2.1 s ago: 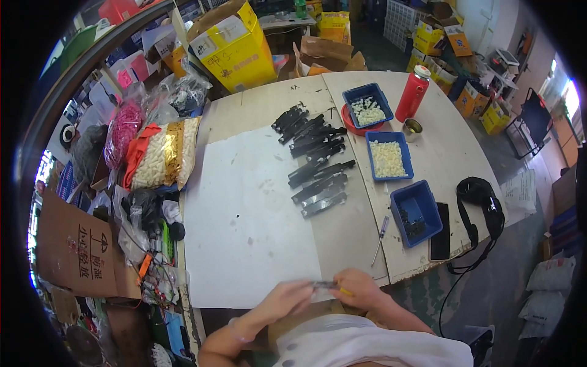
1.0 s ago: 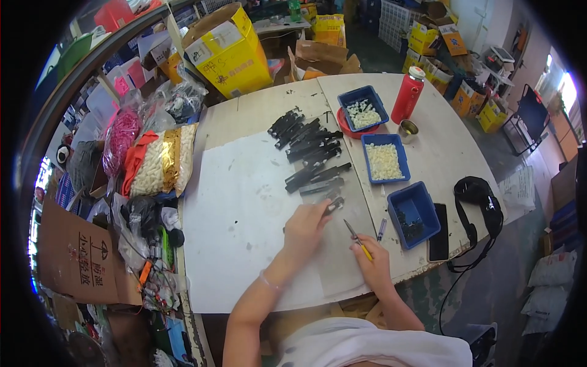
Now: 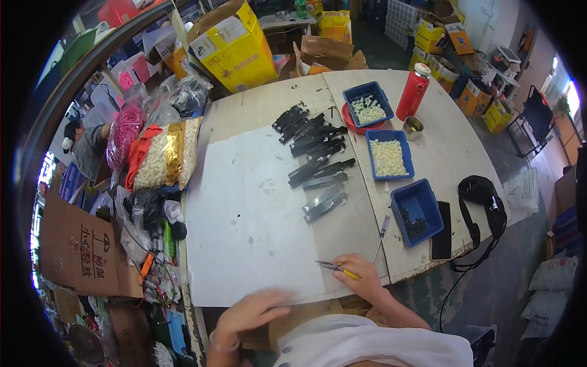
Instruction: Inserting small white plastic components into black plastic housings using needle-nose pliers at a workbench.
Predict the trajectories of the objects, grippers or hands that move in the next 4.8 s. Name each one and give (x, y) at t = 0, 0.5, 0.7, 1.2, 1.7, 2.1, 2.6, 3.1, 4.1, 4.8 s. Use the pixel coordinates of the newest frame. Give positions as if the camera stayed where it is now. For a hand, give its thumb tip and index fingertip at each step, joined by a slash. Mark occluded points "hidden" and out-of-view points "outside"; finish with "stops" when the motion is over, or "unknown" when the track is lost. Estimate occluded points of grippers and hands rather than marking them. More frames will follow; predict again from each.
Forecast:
yellow-handled needle-nose pliers: (338, 268) (369, 260) (363, 241) (348, 240) (325, 286) (333, 272) (339, 271) (353, 250) (344, 238) (326, 284)
black plastic housing: (326, 207) (324, 225) (330, 234) (326, 245) (298, 292) (288, 288) hidden hidden hidden hidden
black plastic housing: (322, 199) (322, 199) (322, 199) (322, 199) (322, 199) (322, 199) (322, 199) (322, 199) (323, 228) (256, 325)
left hand: (287, 313)/(291, 295) (338, 227)/(345, 211) (328, 234)/(325, 220) (330, 235)/(326, 225) (295, 295)/(306, 302) (306, 293)/(315, 284) (271, 329)/(279, 329) (311, 225)/(313, 203) (325, 231)/(320, 221) (257, 329)/(253, 320)
right hand: (336, 274)/(338, 269) (362, 264)/(364, 259) (359, 249)/(362, 244) (345, 244)/(350, 241) (317, 291)/(321, 283) (327, 281)/(341, 274) (334, 280)/(340, 273) (348, 255)/(351, 254) (341, 244)/(345, 240) (320, 291)/(325, 285)

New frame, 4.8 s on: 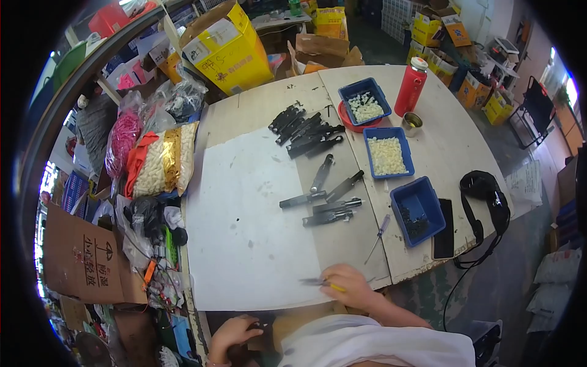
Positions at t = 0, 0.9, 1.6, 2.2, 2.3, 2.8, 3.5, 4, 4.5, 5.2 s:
yellow-handled needle-nose pliers: (327, 284) (366, 245) (345, 265) (346, 264) (357, 257) (375, 245) (347, 244) (335, 289) (347, 264) (357, 237)
black plastic housing: (327, 218) (334, 239) (321, 258) hidden hidden hidden hidden hidden hidden hidden
black plastic housing: (337, 206) (337, 206) (337, 206) (337, 206) (337, 206) (339, 226) (310, 239) (313, 287) hidden hidden
black plastic housing: (303, 199) (303, 199) (303, 199) (303, 199) (303, 199) (303, 199) (303, 199) (303, 199) (303, 199) (320, 214)
left hand: (262, 329)/(258, 320) (338, 246)/(335, 234) (318, 258)/(323, 261) (270, 329)/(276, 314) (288, 299)/(295, 284) (346, 229)/(344, 220) (325, 236)/(321, 225) (301, 290)/(310, 295) (279, 299)/(282, 282) (327, 218)/(323, 206)
right hand: (321, 291)/(327, 285) (364, 250)/(365, 248) (340, 270)/(345, 266) (340, 271)/(341, 273) (352, 264)/(351, 271) (373, 252)/(373, 250) (344, 250)/(348, 248) (328, 295)/(333, 288) (343, 271)/(345, 265) (354, 242)/(357, 237)

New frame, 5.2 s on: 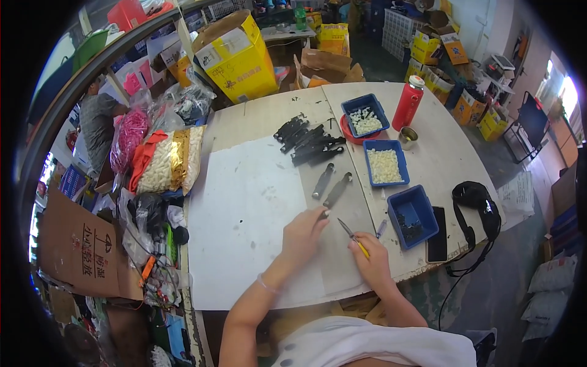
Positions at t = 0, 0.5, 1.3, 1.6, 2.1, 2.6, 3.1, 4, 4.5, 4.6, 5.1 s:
yellow-handled needle-nose pliers: (355, 239) (341, 239) (319, 287) (354, 254) (368, 258) (337, 242) (331, 297) (361, 252) (355, 272) (366, 266) (350, 238)
black plastic housing: (321, 217) (308, 233) hidden hidden hidden hidden hidden hidden hidden hidden hidden
black plastic housing: (338, 190) (338, 190) (338, 190) (338, 190) (335, 192) (310, 234) (309, 288) hidden hidden hidden hidden
black plastic housing: (323, 182) (323, 182) (323, 182) (323, 182) (323, 182) (323, 182) (323, 182) (323, 182) (317, 180) (320, 189) (327, 225)
left hand: (326, 221)/(324, 209) (323, 230)/(319, 220) (268, 325)/(274, 326) (289, 295)/(295, 281) (346, 197)/(344, 190) (321, 235)/(316, 225) (302, 305)/(305, 305) (269, 316)/(276, 303) (333, 175)/(329, 168) (339, 184)/(336, 178) (331, 229)/(328, 218)
right hand: (352, 244)/(354, 240) (339, 246)/(342, 240) (314, 296)/(314, 289) (351, 259)/(349, 266) (365, 266)/(364, 265) (337, 250)/(340, 246) (324, 301)/(331, 295) (356, 258)/(354, 260) (349, 276)/(349, 276) (360, 269)/(360, 268) (347, 243)/(350, 238)

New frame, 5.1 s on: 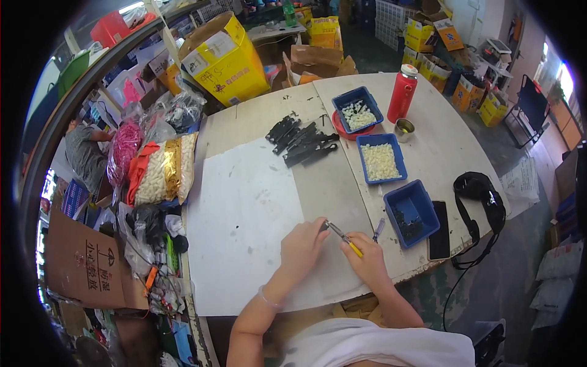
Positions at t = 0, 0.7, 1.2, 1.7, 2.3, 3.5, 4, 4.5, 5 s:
yellow-handled needle-nose pliers: (347, 239) (313, 296) (340, 260) (339, 261) (335, 262) (349, 250) (321, 294) (354, 272) (346, 256)
black plastic housing: (321, 228) (287, 300) hidden hidden hidden hidden hidden hidden hidden
pile of black plastic housings: (302, 141) (302, 141) (302, 141) (304, 144) (325, 197) (311, 181) stops
black plastic housing: hidden hidden hidden hidden hidden (322, 241) (267, 328) hidden hidden
black plastic housing: hidden hidden hidden hidden hidden (302, 222) (302, 222) (301, 223) (293, 252)
left hand: (326, 232)/(323, 221) (278, 301)/(290, 309) (260, 280)/(266, 265) (302, 131)/(280, 126) (324, 181)/(316, 165) (328, 244)/(323, 234) (269, 334)/(270, 326) (322, 230)/(322, 209) (310, 256)/(304, 243)
right hand: (344, 245)/(347, 239) (310, 301)/(312, 293) (334, 266)/(335, 262) (333, 265)/(337, 263) (330, 266)/(334, 264) (344, 254)/(350, 251) (316, 299)/(320, 294) (346, 278)/(349, 275) (345, 263)/(347, 259)

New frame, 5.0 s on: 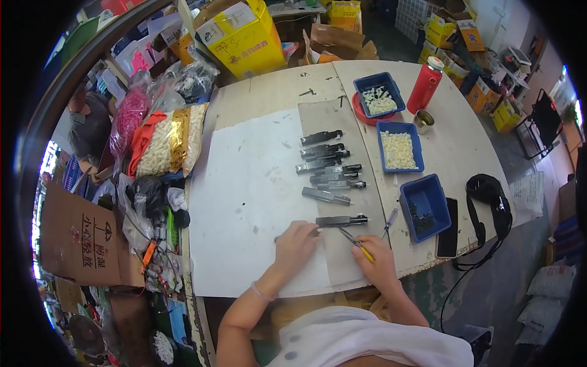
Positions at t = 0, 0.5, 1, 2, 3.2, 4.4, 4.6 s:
yellow-handled needle-nose pliers: (357, 243) (344, 249) (319, 289) (372, 240) (357, 256) (353, 238) (347, 272)
black plastic housing: (303, 234) (316, 240) (290, 297) hidden hidden hidden hidden
black plastic housing: (327, 195) (327, 195) (327, 195) (327, 195) (327, 195) (322, 229) (327, 267)
left hand: (319, 239)/(315, 225) (324, 245)/(320, 237) (286, 295)/(294, 302) (352, 229)/(351, 213) (257, 319)/(257, 310) (334, 228)/(332, 218) (318, 267)/(325, 272)
right hand: (355, 251)/(357, 246) (340, 256)/(344, 252) (318, 294)/(321, 286) (369, 246)/(372, 241) (351, 260)/(356, 255) (349, 243)/(352, 239) (340, 276)/(344, 271)

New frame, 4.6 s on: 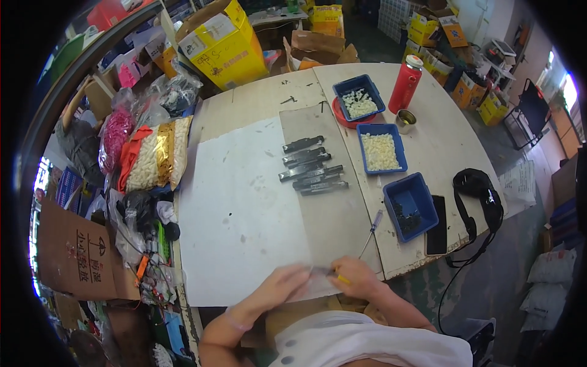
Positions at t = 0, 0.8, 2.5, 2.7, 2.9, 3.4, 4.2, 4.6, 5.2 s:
yellow-handled needle-nose pliers: (337, 275) (342, 269) (315, 292) (325, 271) (338, 263) (364, 240) (312, 296) (334, 261) (366, 246)
black plastic housing: (325, 188) (325, 188) (288, 296) hidden hidden hidden hidden hidden hidden
black plastic housing: (316, 182) (316, 182) (316, 182) (316, 182) (316, 182) (330, 212) (289, 298) hidden hidden
black plastic housing: (324, 172) (324, 172) (324, 172) (324, 172) (324, 172) (324, 172) (324, 172) (324, 172) (329, 189)
left hand: (305, 272)/(313, 277) (326, 219)/(329, 204) (280, 300)/(288, 306) (264, 321)/(268, 314) (304, 255)/(305, 237) (334, 214)/(332, 207) (281, 302)/(289, 307) (275, 312)/(279, 301) (335, 192)/(333, 182)
right hand: (330, 280)/(334, 274) (335, 274)/(339, 270) (315, 294)/(320, 286) (320, 280)/(324, 275) (333, 271)/(336, 267) (359, 246)/(362, 242) (305, 302)/(312, 294) (329, 269)/(331, 264) (360, 251)/(362, 246)

